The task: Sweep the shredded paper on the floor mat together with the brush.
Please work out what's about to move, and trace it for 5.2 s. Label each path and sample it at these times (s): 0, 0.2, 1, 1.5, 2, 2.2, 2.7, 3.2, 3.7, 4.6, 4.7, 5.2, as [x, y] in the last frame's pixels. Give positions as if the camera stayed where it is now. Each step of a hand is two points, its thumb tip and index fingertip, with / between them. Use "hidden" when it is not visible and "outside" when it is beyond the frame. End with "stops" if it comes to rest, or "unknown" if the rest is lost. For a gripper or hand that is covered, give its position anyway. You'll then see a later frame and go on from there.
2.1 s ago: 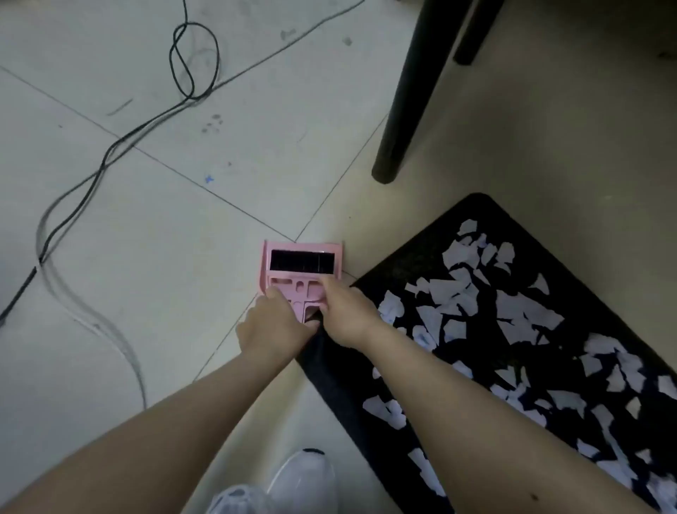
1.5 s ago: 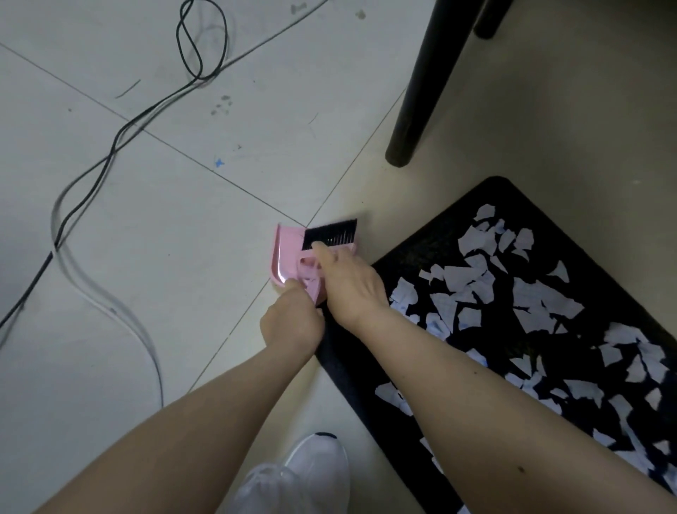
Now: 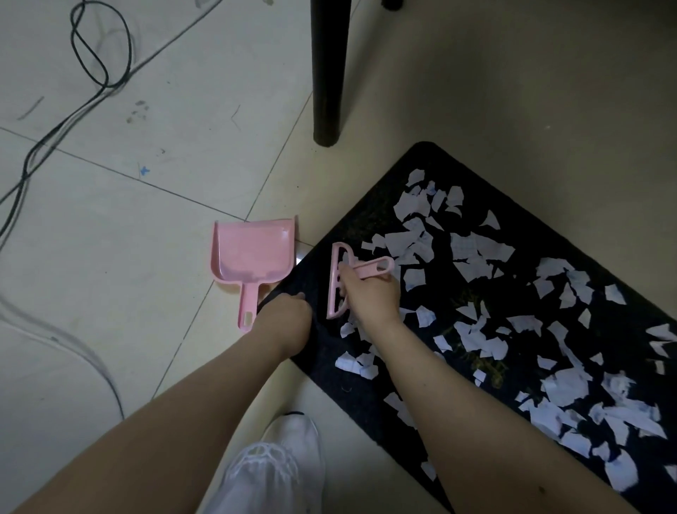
small pink hand brush: [343, 276] [348, 282] [396, 312] [379, 346] [387, 368] [427, 382] [413, 406] [456, 419] [519, 434] [549, 417] [561, 416] [621, 373]
shredded white paper: [492, 318] [492, 318] [501, 335] [516, 342] [538, 352] [535, 354] [543, 362] [545, 363] [540, 356] [572, 377] [595, 401] outside
left hand: [297, 311]/[298, 306] [297, 311]/[295, 311] [304, 320]/[304, 323] [324, 330]/[330, 316] [341, 336]/[341, 340] [344, 344]/[349, 336] [353, 371]/[365, 342] [371, 373]/[386, 353] [391, 391]/[406, 376] [395, 355]/[431, 338] [401, 362]/[442, 342] [400, 343]/[444, 315]
right hand: [343, 264]/[343, 282] [348, 270]/[349, 296] [398, 296]/[397, 323] [386, 333]/[381, 343] [390, 355]/[384, 365] [431, 366]/[428, 379] [418, 396]/[415, 397] [462, 415]/[459, 416] [527, 425]/[525, 431] [572, 405]/[548, 425] [587, 398]/[562, 432] [651, 357]/[618, 385]

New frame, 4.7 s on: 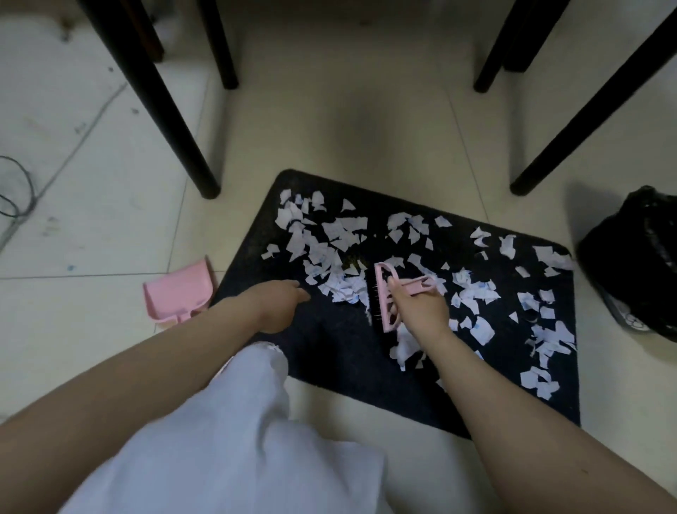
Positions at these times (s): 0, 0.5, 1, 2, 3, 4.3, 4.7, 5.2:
small pink hand brush: [386, 295] [371, 248] [332, 222] [317, 217] [328, 213] [317, 176] [323, 168] [324, 214]
shredded white paper: [402, 278] [423, 281] [369, 267] [365, 242] [368, 247] [360, 265] stops
left hand: [279, 304]/[310, 285] [256, 285]/[290, 263] [260, 282]/[257, 275] [273, 260]/[263, 250] [276, 257]/[271, 239] [290, 266]/[292, 246] stops
right hand: [392, 277]/[392, 305] [378, 234]/[374, 255] [335, 214]/[334, 226] [330, 210]/[321, 223] [340, 211]/[328, 217] [319, 174]/[324, 182] [321, 163]/[328, 167] [321, 208]/[334, 212]

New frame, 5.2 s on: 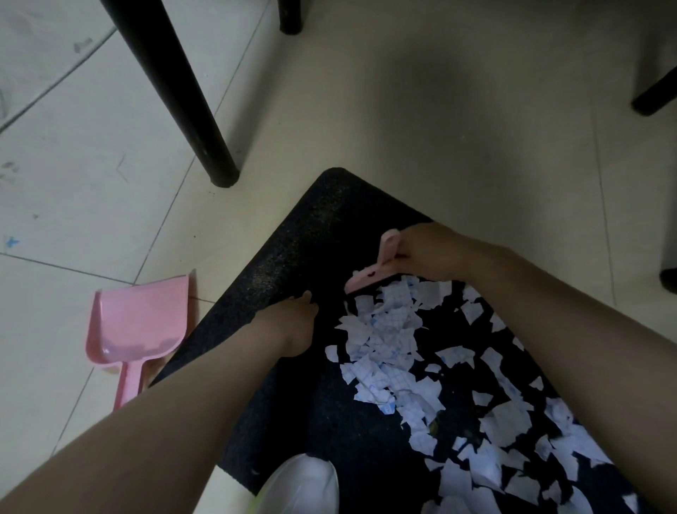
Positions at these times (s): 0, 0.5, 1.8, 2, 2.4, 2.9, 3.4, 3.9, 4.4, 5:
small pink hand brush: [378, 270] [358, 288] [425, 240] [423, 264] [418, 255] [408, 262] [413, 280] [371, 341] [461, 369] [454, 337]
shredded white paper: [407, 366] [404, 378] [425, 381] [423, 380] [426, 382] [427, 384] [423, 385] [478, 424] [521, 438] [513, 425]
left hand: [304, 327]/[316, 294] [302, 331]/[316, 296] [325, 331]/[335, 298] [325, 327]/[333, 297] [328, 327]/[335, 296] [320, 331]/[327, 299] [312, 337]/[320, 306] [298, 346]/[309, 313] [327, 349]/[340, 315] [336, 355]/[350, 333]
right hand: [377, 264]/[394, 268] [358, 290]/[368, 294] [428, 241]/[420, 245] [423, 260]/[438, 277] [418, 255]/[418, 274] [414, 262]/[405, 259] [416, 282]/[421, 299] [376, 335]/[360, 374] [475, 363]/[449, 389] [469, 329]/[442, 358]

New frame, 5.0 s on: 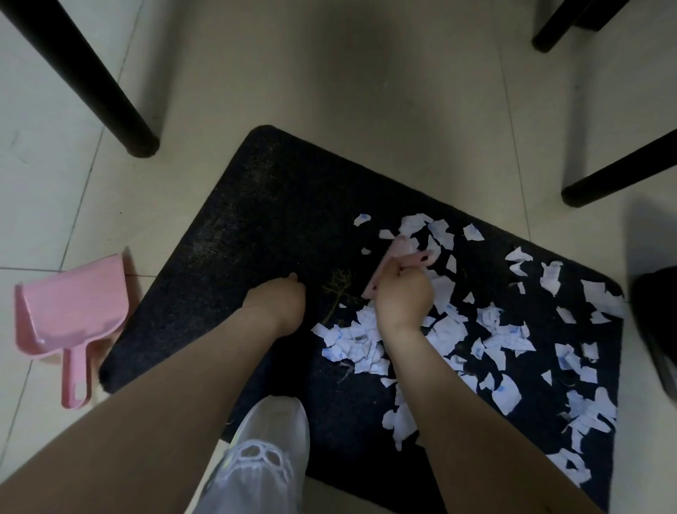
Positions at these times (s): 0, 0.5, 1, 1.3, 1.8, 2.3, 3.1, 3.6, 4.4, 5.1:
small pink hand brush: [389, 265] [363, 228] [367, 276] [328, 326] [388, 291] [383, 279] [434, 204] [444, 199] [455, 249] [472, 241]
shredded white paper: [444, 329] [442, 318] [447, 327] [437, 334] [452, 333] [448, 328] [419, 323] [419, 320] [434, 327] [423, 330]
left hand: [287, 304]/[300, 283] [301, 302]/[308, 283] [294, 298]/[300, 286] [280, 314]/[289, 295] [283, 316]/[289, 301] [294, 306]/[296, 294] [348, 287]/[352, 259] [343, 292]/[351, 260] [350, 279]/[352, 260] [359, 278]/[358, 254]
right hand: [402, 256]/[381, 285] [377, 221]/[362, 240] [381, 274]/[364, 295] [334, 325]/[319, 351] [403, 291]/[385, 312] [397, 273]/[376, 283] [441, 203]/[439, 204] [450, 197]/[448, 202] [468, 248]/[447, 245] [481, 237]/[476, 247]

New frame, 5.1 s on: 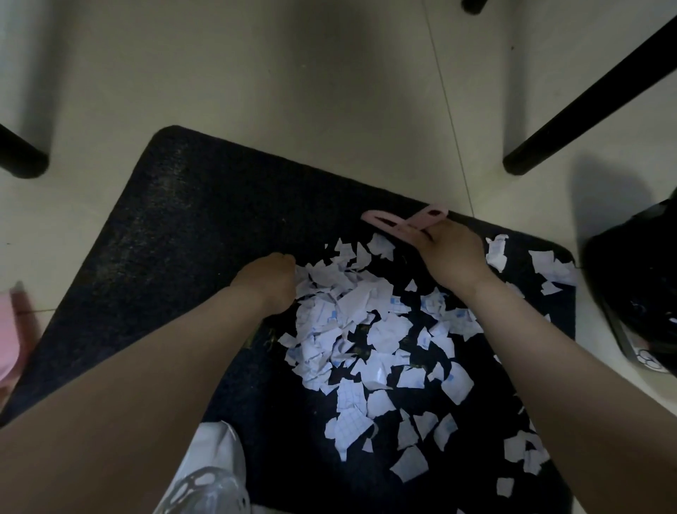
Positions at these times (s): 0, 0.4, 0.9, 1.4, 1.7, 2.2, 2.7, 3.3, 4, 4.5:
small pink hand brush: [401, 227] [372, 230] [368, 219] [369, 250] [343, 329] [341, 423] [363, 353] [323, 343] [290, 325] [279, 275]
shredded white paper: [360, 329] [358, 329] [358, 329] [354, 330] [363, 349] [359, 336] [362, 340] [371, 331] [364, 342] [368, 348]
left hand: [286, 281]/[286, 255] [284, 283]/[285, 258] [284, 283]/[285, 252] [282, 289]/[281, 255] [270, 329]/[265, 302] [263, 357]/[271, 340] [262, 355]/[270, 332] [244, 345]/[246, 332] [217, 343]/[223, 320] [227, 341]/[234, 309]
right hand: [406, 221]/[409, 232] [374, 224]/[360, 225] [372, 213]/[374, 223] [383, 253]/[373, 253] [356, 324]/[341, 343] [348, 418]/[355, 448] [378, 343]/[377, 365] [332, 330]/[335, 363] [302, 313]/[300, 353] [284, 272]/[265, 294]

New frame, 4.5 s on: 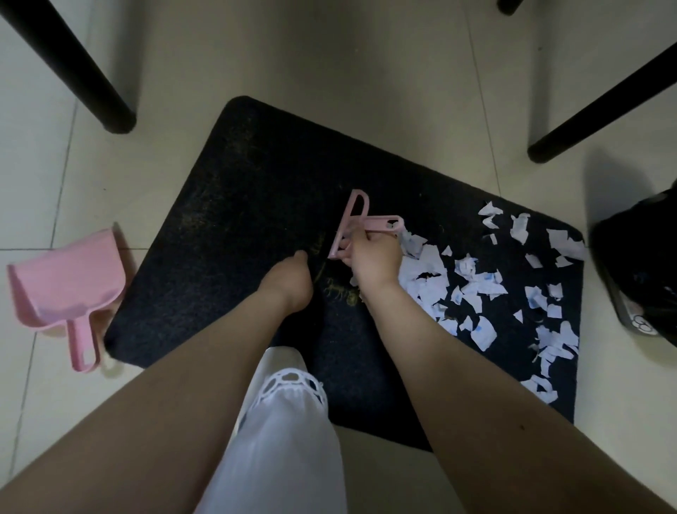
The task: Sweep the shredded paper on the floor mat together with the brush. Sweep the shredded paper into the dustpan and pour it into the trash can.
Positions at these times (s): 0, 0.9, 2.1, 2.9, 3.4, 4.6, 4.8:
small pink hand brush: [352, 225] [375, 235] [162, 258] [385, 218] [436, 217] [342, 227] [355, 222]
pink dustpan: [67, 282] [67, 282] [102, 271] [272, 258] [305, 267] [315, 267] [314, 267]
shredded white paper: [428, 284] [437, 287] [372, 282] [372, 282] [392, 271] [338, 272] [333, 268]
left hand: [300, 281]/[301, 257] [282, 274]/[277, 260] [86, 326]/[78, 307] [210, 277]/[221, 260] [255, 275]/[268, 261] [283, 271]/[290, 260] [279, 273]/[288, 262]
right hand: [356, 222]/[340, 240] [388, 221]/[370, 248] [169, 247]/[166, 271] [397, 205]/[381, 232] [440, 213]/[438, 225] [344, 229]/[340, 247] [360, 219]/[357, 250]

